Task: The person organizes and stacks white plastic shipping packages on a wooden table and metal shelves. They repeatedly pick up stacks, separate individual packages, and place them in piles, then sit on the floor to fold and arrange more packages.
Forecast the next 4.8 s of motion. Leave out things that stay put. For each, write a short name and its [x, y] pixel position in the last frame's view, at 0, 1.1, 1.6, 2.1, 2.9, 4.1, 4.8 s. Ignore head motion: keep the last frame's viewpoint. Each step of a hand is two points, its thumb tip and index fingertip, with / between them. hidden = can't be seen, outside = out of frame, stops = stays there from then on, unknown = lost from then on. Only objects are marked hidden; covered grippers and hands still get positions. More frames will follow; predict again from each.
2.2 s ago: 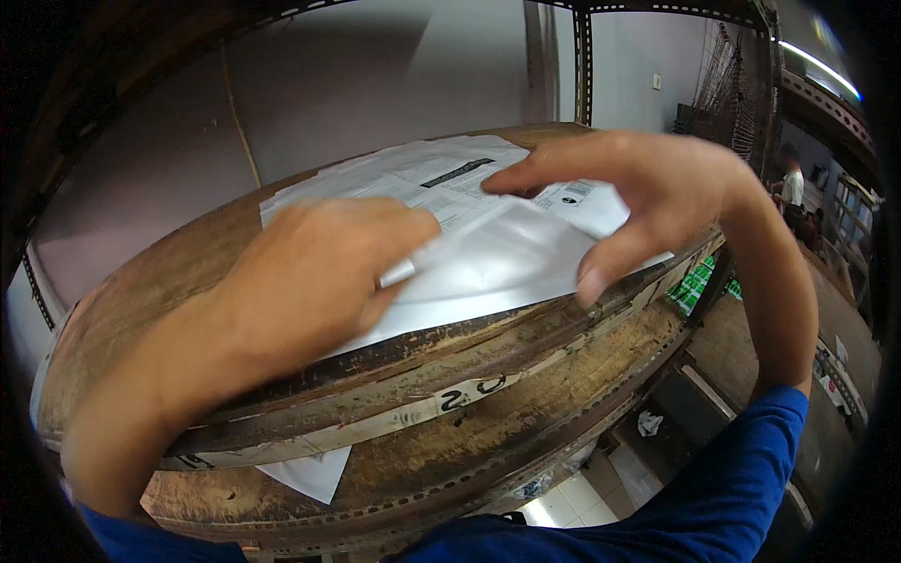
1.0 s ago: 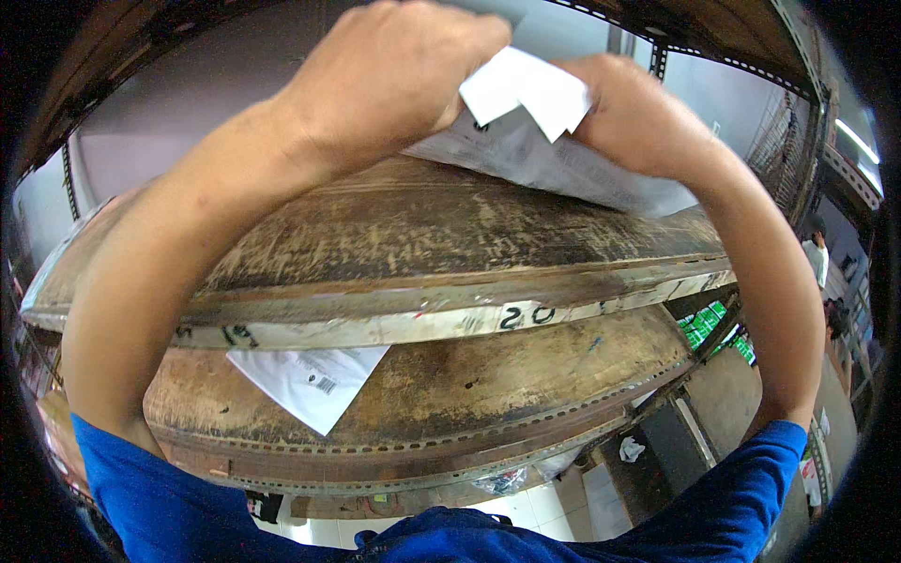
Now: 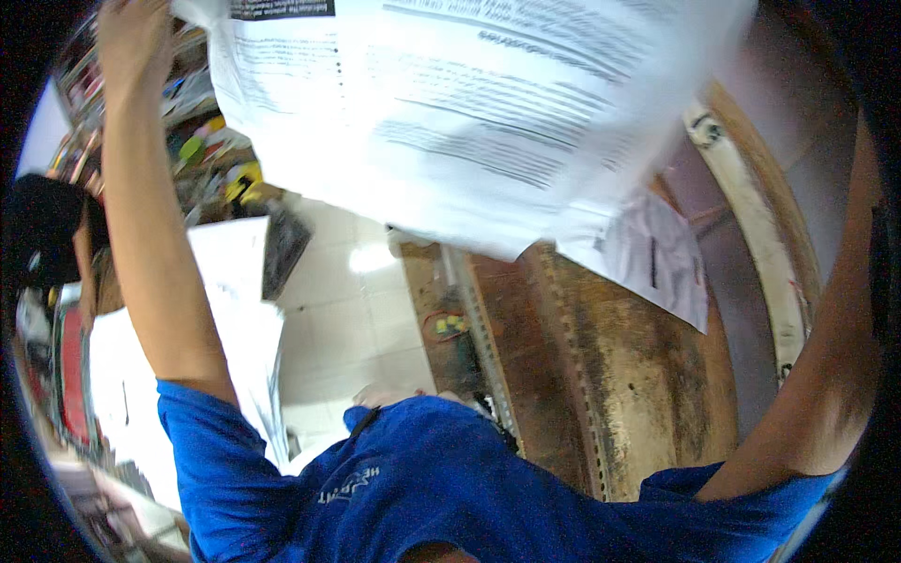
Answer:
stack of white printed plastic bags: [465, 106] [383, 375] [340, 310] [367, 333] [367, 337] [352, 336] [352, 336]
single white plastic bag with handle cutout: hidden [464, 248] [464, 248] [464, 248] [464, 258] [399, 363] [385, 365]
left hand: [154, 5]/outside [390, 423]/[401, 432] [319, 365]/[336, 357] [352, 371]/[351, 373] [354, 375]/[340, 380] [371, 391]/[371, 391] [350, 384]/[347, 384]
right hand: [681, 13]/outside [389, 357]/[391, 351] [358, 317]/[357, 312] [392, 364]/[391, 361] [463, 282]/[464, 277] [447, 325]/[449, 316] [439, 338]/[442, 336]

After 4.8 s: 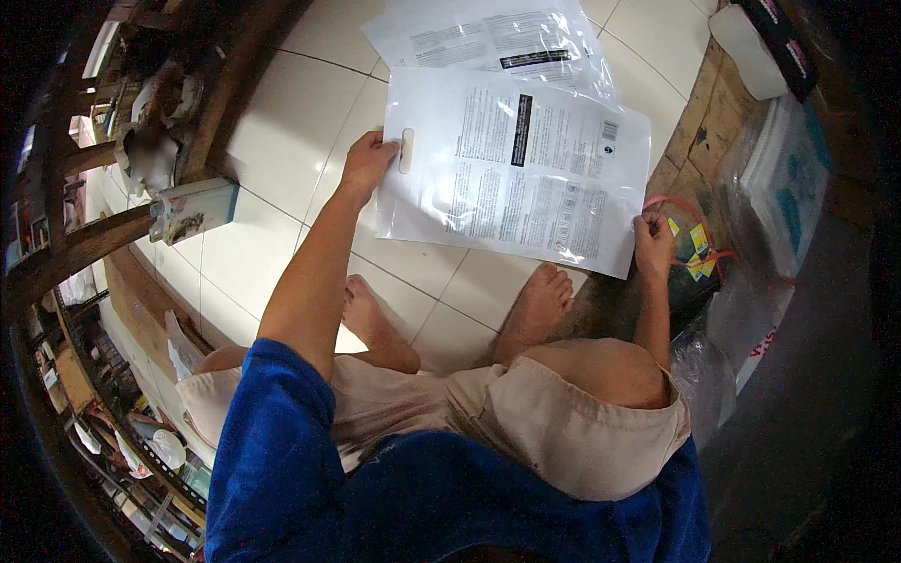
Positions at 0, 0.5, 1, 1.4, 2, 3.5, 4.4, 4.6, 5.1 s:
single white plastic bag with handle cutout: [514, 172] [514, 170] [512, 170] [512, 169] [513, 166] [512, 167] [511, 144] [511, 150] [567, 144]
left hand: [398, 145]/[395, 142] [394, 147]/[395, 143] [395, 147]/[397, 144] [394, 147]/[397, 144] [392, 145]/[395, 144] [389, 138]/[391, 142] [383, 107]/[387, 104] [398, 88]/[405, 85] outside/[601, 7]
right hand: [637, 219]/[640, 219] [631, 222]/[635, 218] [630, 222]/[632, 220] [630, 222]/[632, 222] [631, 223]/[633, 223] [628, 221]/[629, 222] [632, 219]/[636, 218] [641, 214]/[647, 209] [597, 201]/[652, 107]

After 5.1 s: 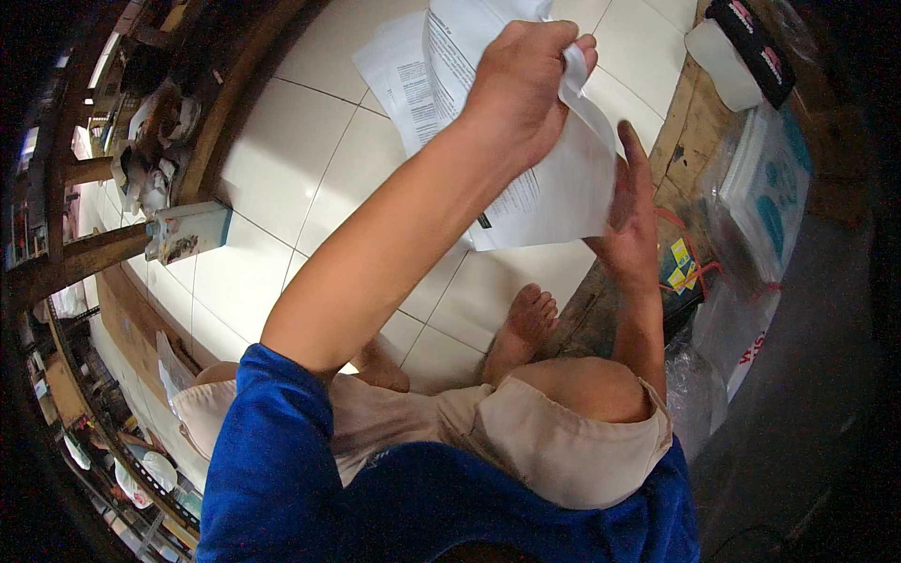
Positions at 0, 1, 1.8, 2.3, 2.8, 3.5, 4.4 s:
single white plastic bag with handle cutout: [542, 169] [598, 113] [446, 158] [443, 137] [436, 135] [448, 149] [458, 172]
left hand: [565, 26]/[574, 36] [479, 33]/[501, 50] [433, 187]/[419, 178] [440, 213]/[438, 191] [399, 191]/[406, 193] [396, 183]/[404, 182] [390, 202]/[396, 203]
right hand: [572, 221]/[625, 129] [694, 156]/[690, 141] [482, 222]/[476, 207] [463, 166]/[464, 157] [452, 207]/[457, 165] [472, 231]/[464, 222] [455, 278]/[443, 263]

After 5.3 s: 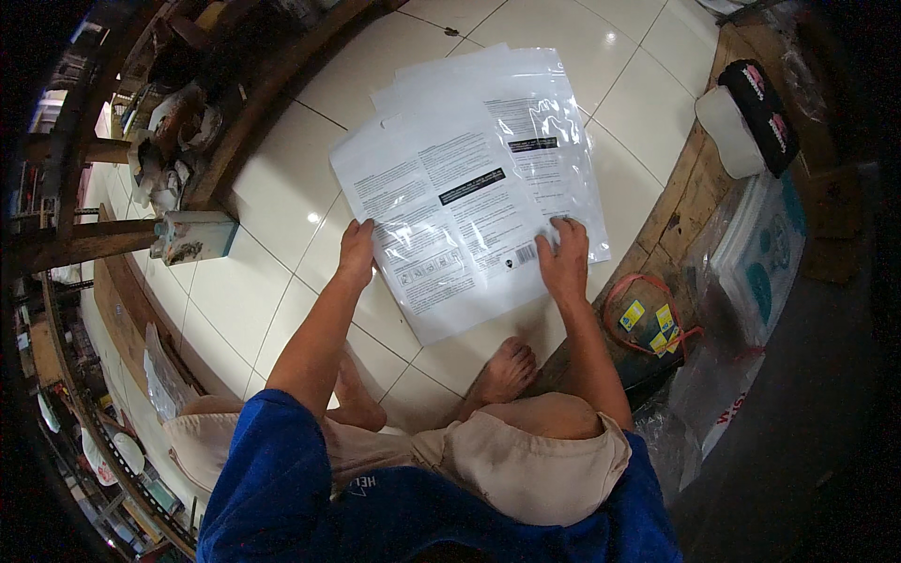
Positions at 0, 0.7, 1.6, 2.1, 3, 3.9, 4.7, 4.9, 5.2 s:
stack of white printed plastic bags: [532, 134] [505, 166] [503, 166] [505, 165] [513, 159] [527, 170] [551, 147] stops
single white plastic bag with handle cutout: [443, 218] [373, 231] [372, 231] [376, 230] [371, 233] [396, 223] [463, 218] [513, 242] [636, 293]
left hand: [371, 219]/[375, 217] [303, 245]/[309, 244] [301, 245]/[307, 244] [303, 245]/[308, 244] [304, 245]/[306, 249] [327, 211]/[332, 208] [410, 202]/[432, 192] [438, 198]/[458, 197] [463, 219]/[446, 189]
right hand: [539, 240]/[553, 222] [586, 231]/[613, 216] [589, 235]/[602, 227] [596, 232]/[602, 228] [487, 249]/[487, 240] [606, 249]/[615, 238] [522, 221]/[530, 212] [602, 246]/[602, 241] [699, 323]/[700, 319]

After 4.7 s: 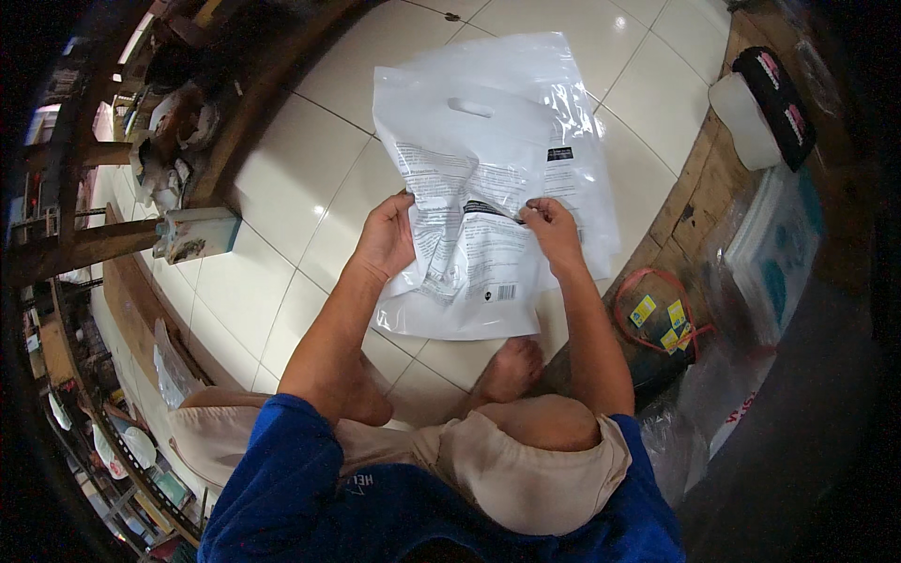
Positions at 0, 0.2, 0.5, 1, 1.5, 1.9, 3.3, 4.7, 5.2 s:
stack of white printed plastic bags: [556, 134] [556, 134] [556, 134] [491, 164] [453, 172] [450, 176] [460, 179] [483, 166] [497, 172]
single white plastic bag with handle cutout: [465, 211] [518, 236] [648, 286] [664, 314] stops
left hand: [409, 195]/[432, 184] [438, 190]/[459, 189] [467, 210]/[449, 179] [431, 214]/[412, 182] [347, 245]/[331, 225] [337, 254]/[322, 234] [424, 216]/[394, 190] [520, 185]/[511, 177] [439, 184]/[414, 153]
right hand: [528, 212]/[536, 202] [610, 237]/[611, 232] [710, 318]/[712, 314] [717, 305]/[732, 297] [571, 228]/[598, 208] [568, 232]/[598, 209] [483, 256]/[483, 240] [552, 234]/[559, 226] [598, 212]/[609, 212]

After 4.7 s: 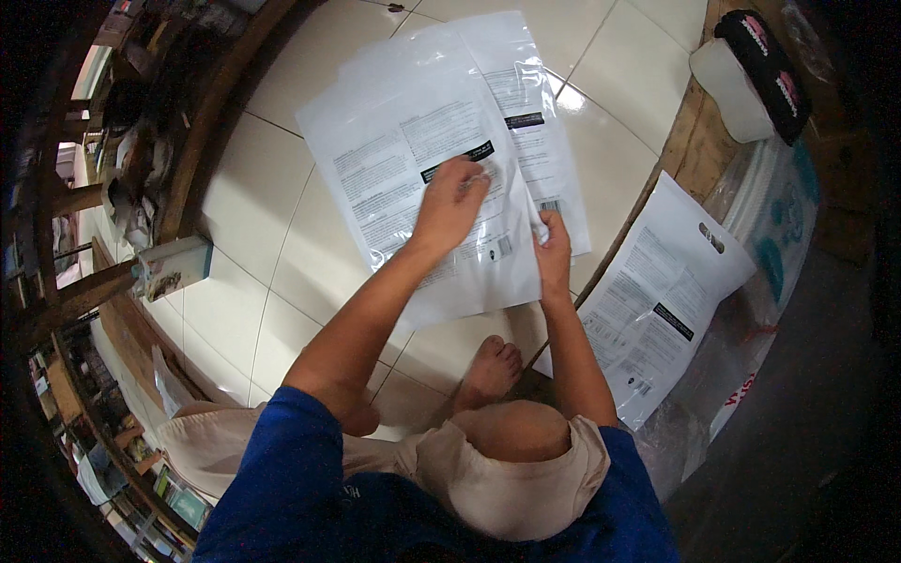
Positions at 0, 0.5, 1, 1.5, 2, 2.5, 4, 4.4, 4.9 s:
stack of white printed plastic bags: [443, 162] [461, 166] [457, 163] [461, 156] [457, 157] [442, 157] [449, 160] [452, 159] [442, 177]
left hand: [480, 183]/[471, 174] [399, 186]/[370, 156] [394, 177]/[371, 151] [382, 181]/[355, 156] unknown
right hand: [523, 229]/[530, 219] [573, 202]/[587, 199] [553, 203]/[564, 192] [441, 239]/[443, 226] [376, 275]/[371, 261] [359, 296]/[354, 284] [403, 277]/[408, 267] [385, 284]/[391, 272] [545, 214]/[553, 207]

